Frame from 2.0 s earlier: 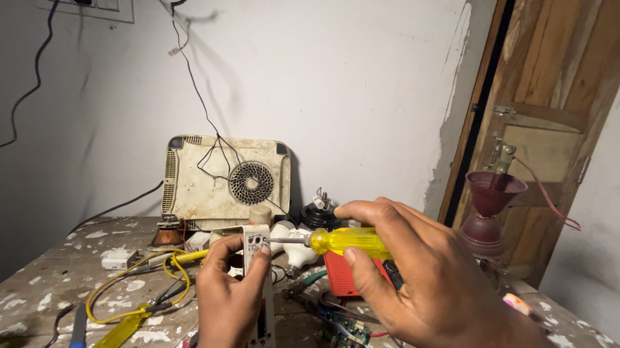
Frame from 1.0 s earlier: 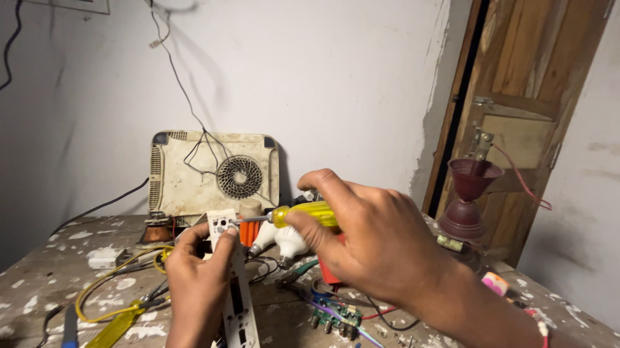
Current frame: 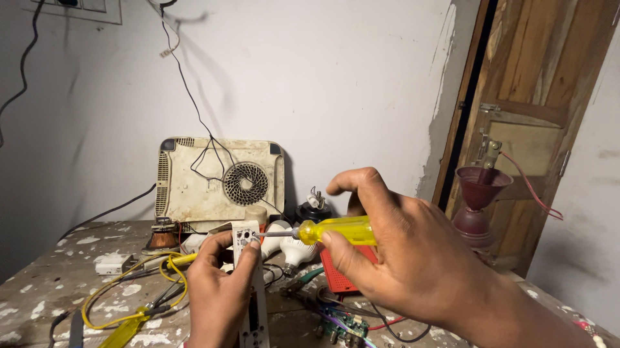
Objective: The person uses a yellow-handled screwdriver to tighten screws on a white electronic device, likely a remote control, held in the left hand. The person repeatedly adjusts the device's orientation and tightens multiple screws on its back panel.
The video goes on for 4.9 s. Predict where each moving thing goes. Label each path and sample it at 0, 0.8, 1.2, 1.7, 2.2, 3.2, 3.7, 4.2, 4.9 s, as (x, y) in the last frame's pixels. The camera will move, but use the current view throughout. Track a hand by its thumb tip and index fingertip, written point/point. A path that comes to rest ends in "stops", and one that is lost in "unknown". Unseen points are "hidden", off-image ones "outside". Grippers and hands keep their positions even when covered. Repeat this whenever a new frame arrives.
yellow-handled screwdriver: (322, 232) (324, 242) (319, 244) (324, 235) (326, 233) (327, 239) (326, 247) (321, 246) (322, 251)
white plastic device casing: (254, 293) (249, 300) (244, 302) (249, 297) (252, 297) (254, 301) (253, 302) (245, 302) (244, 300)
left hand: (254, 242)/(246, 236) (251, 247)/(246, 241) (245, 246)/(240, 241) (250, 248)/(243, 242) (252, 247)/(244, 241) (253, 246)/(245, 240) (253, 248)/(245, 242) (243, 248)/(239, 243) (242, 247)/(236, 241)
right hand: (326, 239)/(336, 191) (334, 250)/(342, 207) (328, 248)/(338, 200) (337, 231)/(350, 187) (340, 232)/(355, 187) (347, 246)/(360, 195) (340, 265)/(356, 210) (333, 262)/(351, 209) (338, 252)/(342, 215)

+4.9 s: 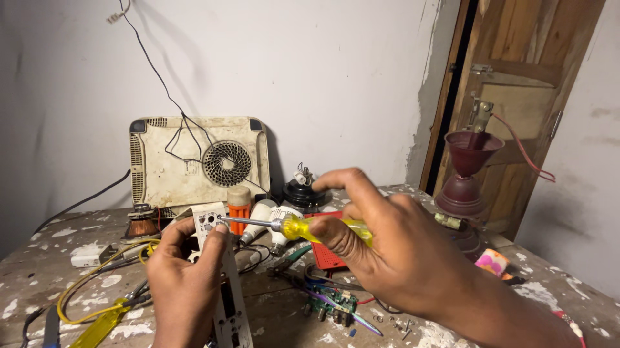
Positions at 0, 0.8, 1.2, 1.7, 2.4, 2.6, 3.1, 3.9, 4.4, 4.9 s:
yellow-handled screwdriver: (300, 228) (302, 229) (303, 225) (310, 222) (303, 220) (296, 225) (296, 214) (309, 224) (317, 229) (308, 225)
white plastic device casing: (227, 282) (240, 280) (241, 281) (241, 281) (239, 281) (234, 281) (226, 279) (239, 282) (248, 283) (240, 280)
left hand: (220, 228)/(214, 223) (235, 227)/(228, 221) (235, 227)/(228, 222) (235, 226)/(227, 218) (229, 225)/(222, 220) (223, 227)/(217, 224) (217, 225)/(210, 222) (229, 228)/(220, 224) (239, 231)/(227, 226) (227, 228)/(217, 224)
right hand: (317, 227)/(322, 188) (312, 242)/(321, 196) (315, 225)/(320, 183) (327, 219)/(337, 184) (313, 238)/(328, 190) (296, 229)/(313, 186) (304, 227)/(314, 182) (319, 244)/(310, 215) (333, 250)/(326, 222) (316, 248)/(319, 215)

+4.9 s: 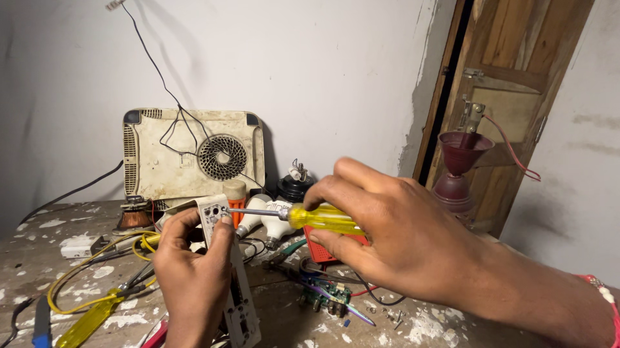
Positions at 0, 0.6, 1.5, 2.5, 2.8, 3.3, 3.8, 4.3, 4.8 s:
yellow-handled screwdriver: (306, 217) (302, 214) (310, 214) (312, 217) (313, 209) (316, 218) (321, 238) (326, 238) (337, 245)
white plastic device casing: (234, 273) (233, 273) (240, 272) (237, 273) (239, 274) (240, 274) (244, 273) (234, 274) (220, 274)
left hand: (223, 220)/(212, 217) (221, 219)/(211, 216) (228, 220)/(215, 215) (226, 222)/(215, 219) (228, 223)/(216, 219) (228, 224)/(216, 220) (234, 227)/(218, 221) (240, 228)/(222, 224) (251, 232)/(231, 223)
right hand: (314, 239)/(317, 208) (305, 233)/(308, 202) (327, 196)/(326, 191) (325, 217)/(326, 176) (328, 224)/(330, 183) (332, 226)/(331, 183) (340, 242)/(340, 241) (334, 243)/(344, 233) (356, 268)/(352, 230)

